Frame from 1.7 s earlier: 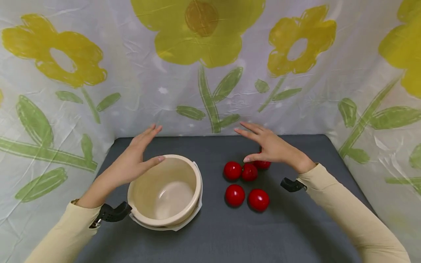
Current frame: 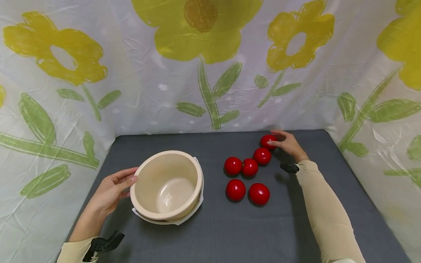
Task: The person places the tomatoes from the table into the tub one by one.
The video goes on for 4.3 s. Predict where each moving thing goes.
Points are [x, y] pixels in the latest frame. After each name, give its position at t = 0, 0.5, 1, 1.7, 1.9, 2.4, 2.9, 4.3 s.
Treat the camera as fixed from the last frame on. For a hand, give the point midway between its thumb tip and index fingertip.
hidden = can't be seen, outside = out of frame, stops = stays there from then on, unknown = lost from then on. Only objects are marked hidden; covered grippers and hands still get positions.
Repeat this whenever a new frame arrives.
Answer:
red tomato: [268, 142] [269, 142] [269, 142] [266, 136] [262, 136] [246, 134] [219, 131] [157, 148]
right hand: [265, 137] [266, 138] [266, 137] [261, 132] [257, 133] [240, 131] [213, 127] [149, 147]

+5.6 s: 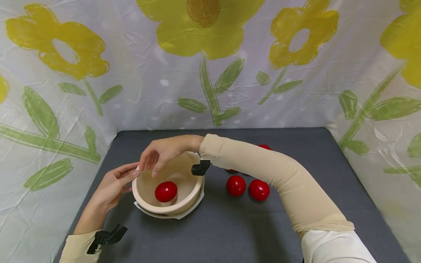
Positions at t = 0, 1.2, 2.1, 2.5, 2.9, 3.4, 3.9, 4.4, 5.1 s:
red tomato: [232, 171] [232, 171] [233, 163] [233, 162] [228, 152] [216, 142] [194, 141] [165, 160] [157, 178]
red tomato: hidden [250, 164] [250, 164] [250, 164] [244, 164] [234, 163] stops
right hand: [144, 173] [196, 140] [224, 162] [223, 161] [218, 152] [206, 142] [184, 140] [155, 159] [148, 179]

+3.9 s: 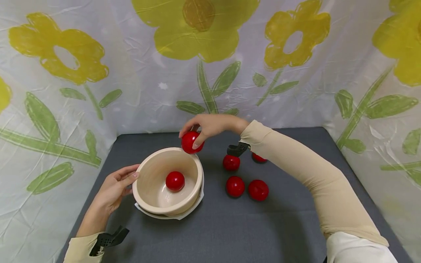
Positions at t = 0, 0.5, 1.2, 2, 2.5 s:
red tomato: [192, 142] [164, 161] [157, 179] [168, 196] [168, 196]
right hand: [183, 141] [154, 160] [147, 180] [149, 182] [152, 166]

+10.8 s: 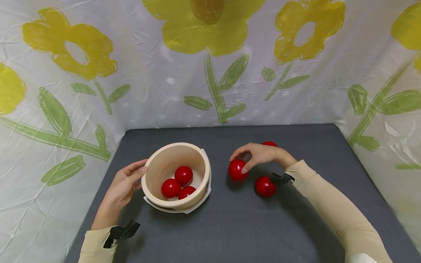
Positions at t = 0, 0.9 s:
red tomato: [238, 170] [182, 151]
right hand: [232, 165] [177, 145]

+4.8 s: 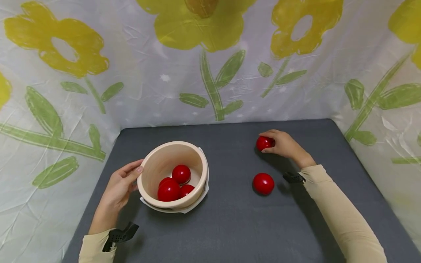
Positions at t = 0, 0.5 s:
red tomato: [265, 143] [234, 131]
right hand: [257, 143] [226, 133]

